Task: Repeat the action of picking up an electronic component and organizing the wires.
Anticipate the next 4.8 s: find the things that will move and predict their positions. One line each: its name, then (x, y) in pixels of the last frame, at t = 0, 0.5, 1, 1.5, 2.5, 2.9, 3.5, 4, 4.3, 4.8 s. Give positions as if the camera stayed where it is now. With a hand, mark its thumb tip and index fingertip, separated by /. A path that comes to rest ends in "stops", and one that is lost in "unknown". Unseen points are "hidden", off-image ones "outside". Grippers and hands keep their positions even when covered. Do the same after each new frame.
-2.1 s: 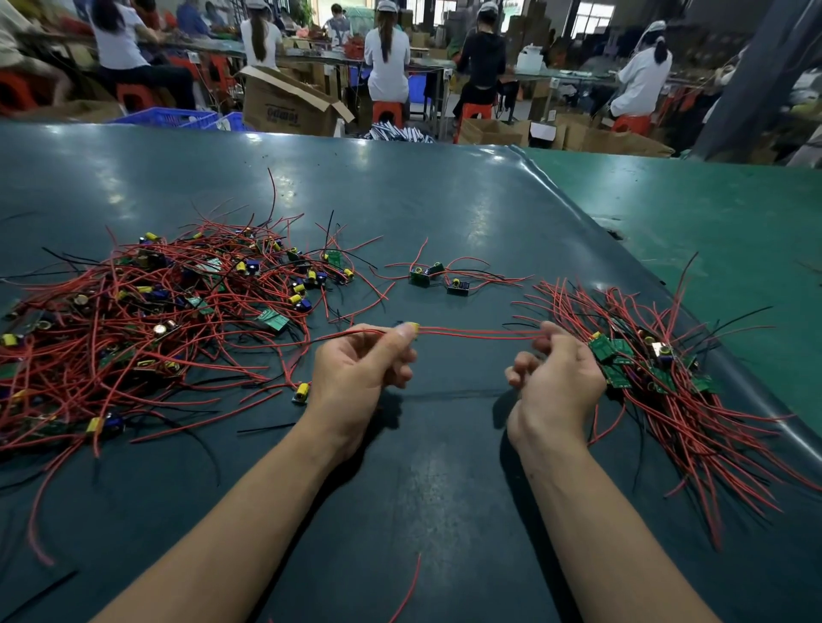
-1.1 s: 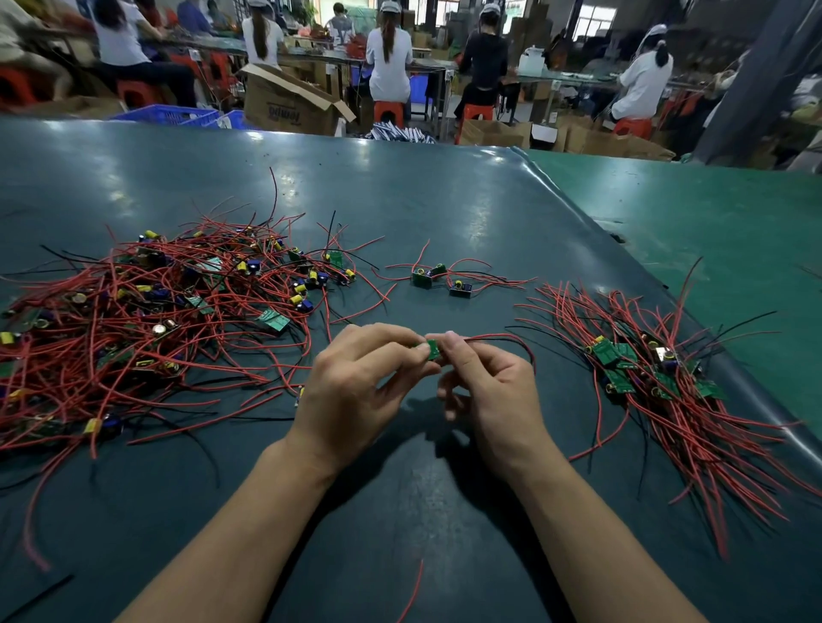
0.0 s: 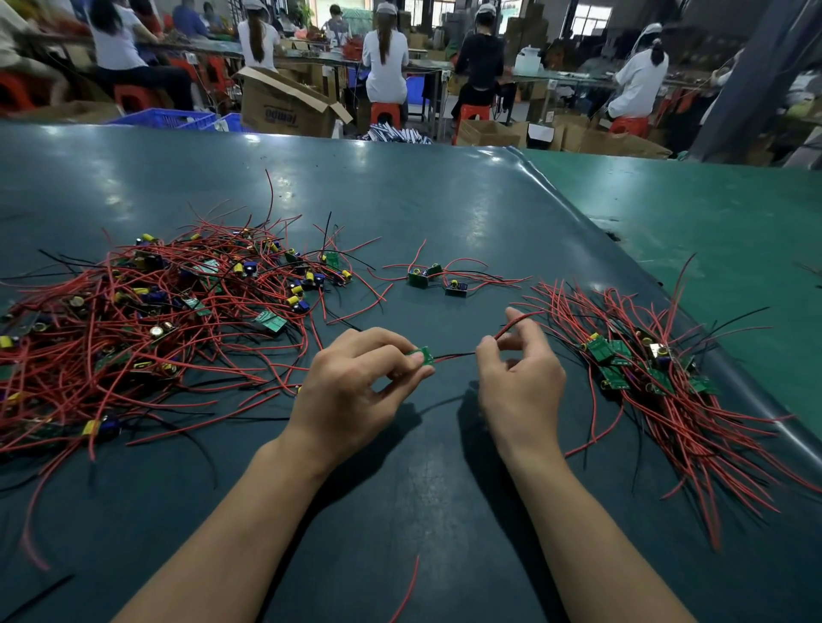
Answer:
small circuit board with red and black wires: (425, 355) (416, 348) (415, 344) (396, 336) (426, 350) (409, 335) (417, 360) hidden hidden hidden
left hand: (425, 362)/(407, 371) (415, 354)/(395, 366) (412, 352)/(396, 359) (399, 341)/(385, 351) (425, 358)/(408, 366) (407, 339)/(391, 354) (415, 368)/(409, 335) (301, 313)/(298, 309) (276, 343)/(249, 326) (268, 346)/(263, 341)
right hand: (490, 334)/(498, 314) (520, 330)/(521, 310) (447, 339)/(453, 345) (435, 345)/(433, 356) (443, 337)/(431, 343) (528, 312)/(522, 320) (416, 355)/(413, 384) (603, 322)/(575, 337) (557, 322)/(540, 338) (523, 319)/(505, 342)

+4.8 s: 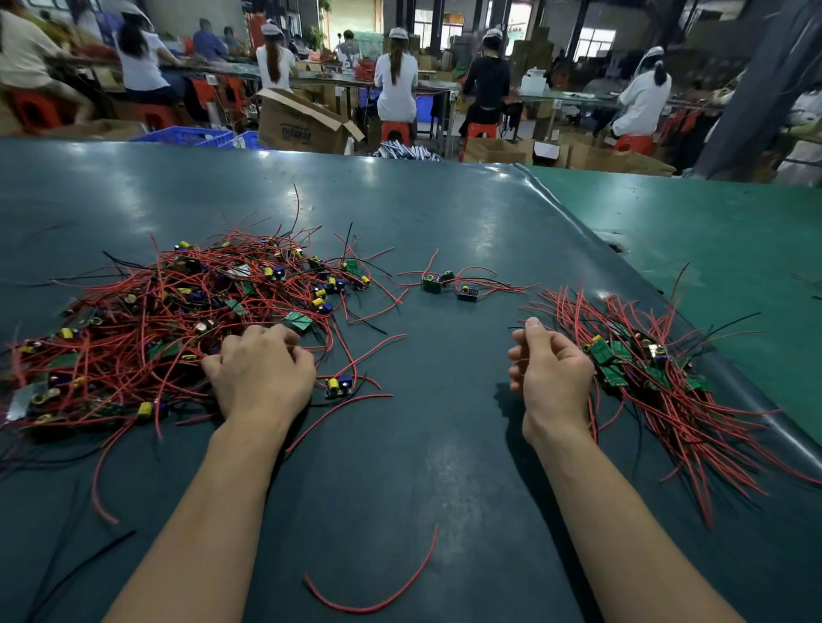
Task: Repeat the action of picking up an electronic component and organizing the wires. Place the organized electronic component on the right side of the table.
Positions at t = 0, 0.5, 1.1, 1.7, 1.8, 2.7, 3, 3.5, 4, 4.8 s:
small circuit board with red and black wires: (339, 387) (343, 380) (396, 340) (453, 349) (444, 351) (420, 346) (423, 342) (420, 351) (425, 345) (420, 343)
left hand: (298, 342)/(293, 338) (342, 387)/(362, 371) (389, 350)/(398, 323) (428, 354)/(419, 354) (441, 360)/(424, 361) (374, 331)/(379, 330) (403, 338)/(404, 327) (400, 334)/(415, 328) (398, 338)/(408, 330) (416, 351)/(399, 338)
right hand: (531, 319)/(515, 340) (525, 323)/(510, 344) (507, 324)/(491, 345) (464, 339)/(461, 340) (457, 340)/(455, 340) (454, 339)/(447, 344) (455, 338)/(450, 343) (451, 340)/(446, 349) (456, 338)/(448, 346) (458, 337)/(444, 345)

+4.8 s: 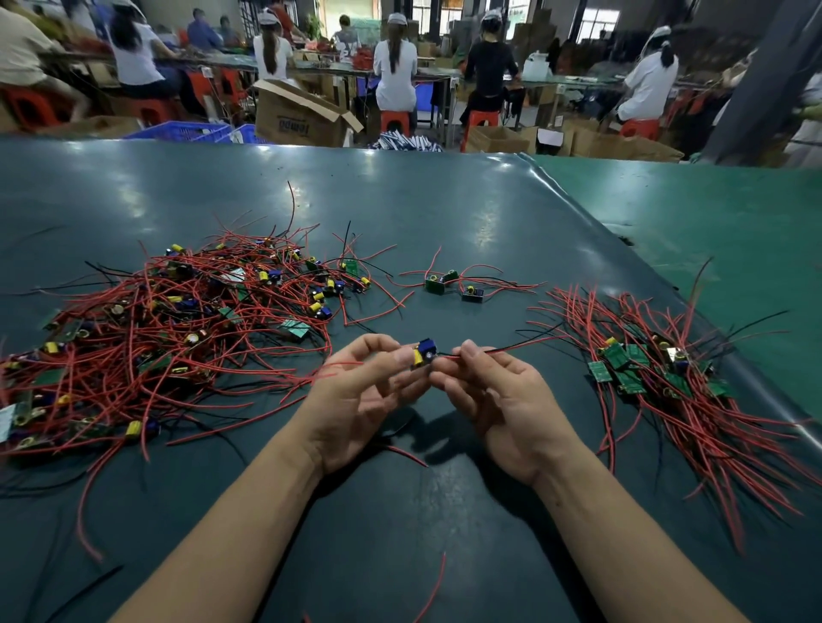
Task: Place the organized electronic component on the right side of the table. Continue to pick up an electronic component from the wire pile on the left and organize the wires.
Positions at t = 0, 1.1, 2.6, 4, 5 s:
small circuit board with red and black wires: (423, 352) (408, 343) (423, 376) (604, 350) (604, 350)
small circuit board with red and black wires: (295, 329) (295, 329) (295, 329) (295, 329) (346, 345)
left hand: (419, 363)/(401, 348) (419, 347)/(409, 330) (432, 390)/(427, 352) (278, 307)/(271, 331) (359, 353)/(339, 338)
right hand: (463, 347)/(448, 354) (464, 344)/(467, 321) (435, 373)/(427, 392) (528, 317)/(498, 344) (487, 330)/(465, 364)

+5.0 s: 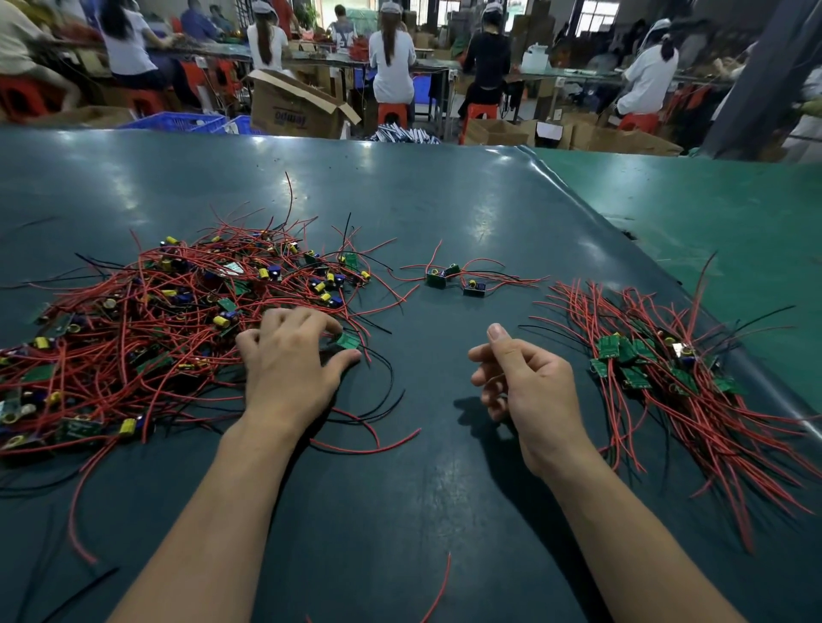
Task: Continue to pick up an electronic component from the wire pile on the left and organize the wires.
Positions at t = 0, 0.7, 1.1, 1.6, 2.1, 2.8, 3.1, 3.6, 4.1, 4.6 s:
small circuit board with red and black wires: (347, 340) (459, 351) (464, 344) (454, 362) (440, 353) (409, 323) (440, 344) (457, 357) (450, 345) (448, 354)
left hand: (359, 348)/(339, 333) (440, 352)/(455, 344) (411, 330)/(343, 281) (463, 377)/(453, 352) (449, 373)/(439, 357) (413, 333)/(397, 322) (436, 356)/(426, 345) (456, 378)/(447, 365) (446, 365)/(439, 353) (444, 373)/(436, 363)
right hand: (492, 325)/(469, 359) (461, 342)/(443, 350) (475, 339)/(466, 336) (462, 345)/(466, 353) (444, 361)/(440, 351) (498, 335)/(512, 333) (443, 355)/(435, 366) (472, 341)/(467, 349) (538, 320)/(534, 325) (547, 341)/(551, 326)

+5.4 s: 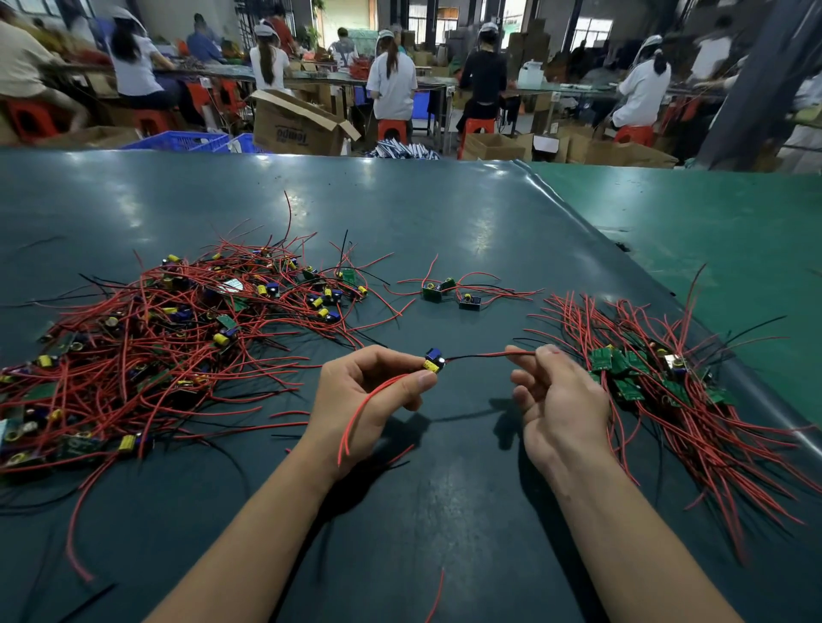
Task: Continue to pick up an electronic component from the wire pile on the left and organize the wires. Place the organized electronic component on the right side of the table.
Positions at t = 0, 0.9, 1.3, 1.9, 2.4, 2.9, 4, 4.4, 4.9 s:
small circuit board with red and black wires: (433, 361) (434, 362) (434, 364) (415, 353) (355, 330) (436, 393) (426, 417) (426, 416) (412, 391)
left hand: (431, 380)/(424, 370) (433, 380)/(427, 369) (437, 384)/(429, 374) (422, 375)/(405, 351) (343, 318)/(344, 308) (455, 399)/(449, 397) (458, 412)/(440, 422) (455, 413)/(438, 422) (429, 371)/(425, 386)
right hand: (537, 348)/(544, 338) (458, 360)/(445, 358) (489, 343)/(482, 345) (537, 344)/(532, 337) (467, 376)/(461, 374) (450, 373)/(432, 372) (489, 356)/(485, 337) (505, 356)/(512, 324) (474, 345)/(462, 370)

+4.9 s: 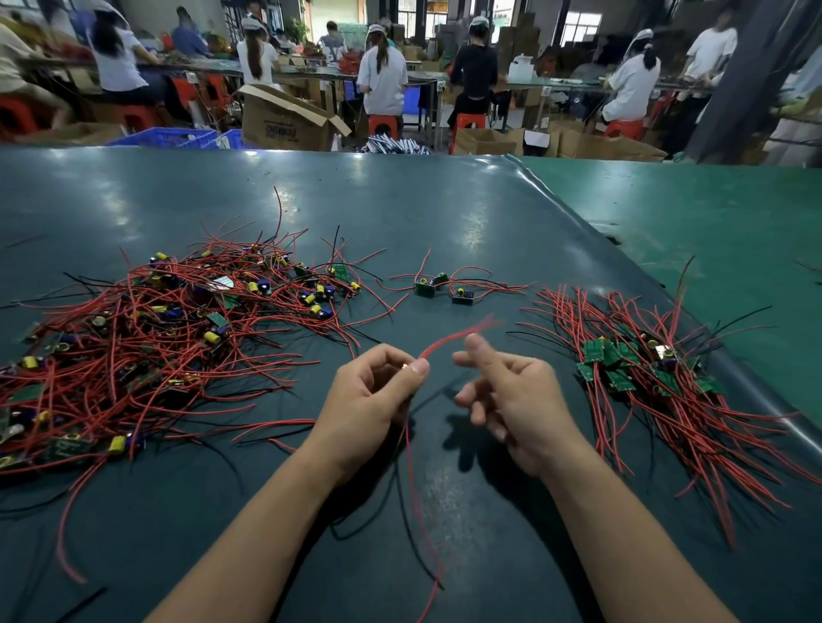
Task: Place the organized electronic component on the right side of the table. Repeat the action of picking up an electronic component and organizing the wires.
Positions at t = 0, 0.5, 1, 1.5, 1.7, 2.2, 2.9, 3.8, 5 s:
small circuit board with red and black wires: (406, 385) (416, 376) (443, 366) (497, 339) (593, 313) hidden hidden hidden hidden
small circuit board with red and black wires: (214, 335) (214, 335) (214, 335) (214, 335) (214, 335) (214, 335) hidden (467, 344) (426, 370)
left hand: (423, 365)/(419, 381) (420, 356)/(429, 359) (434, 372)/(448, 343) (395, 367)/(404, 352) (368, 353)/(376, 329) (293, 347)/(269, 327) (335, 318)/(329, 292) (424, 382)/(398, 334) (417, 365)/(425, 364)
right hand: (468, 339)/(456, 364) (521, 317)/(505, 343) (438, 360)/(441, 393) (490, 333)/(497, 365) (594, 303)/(580, 330) (560, 312)/(529, 324) (424, 376)/(416, 367) (509, 326)/(490, 332) (430, 366)/(432, 364)

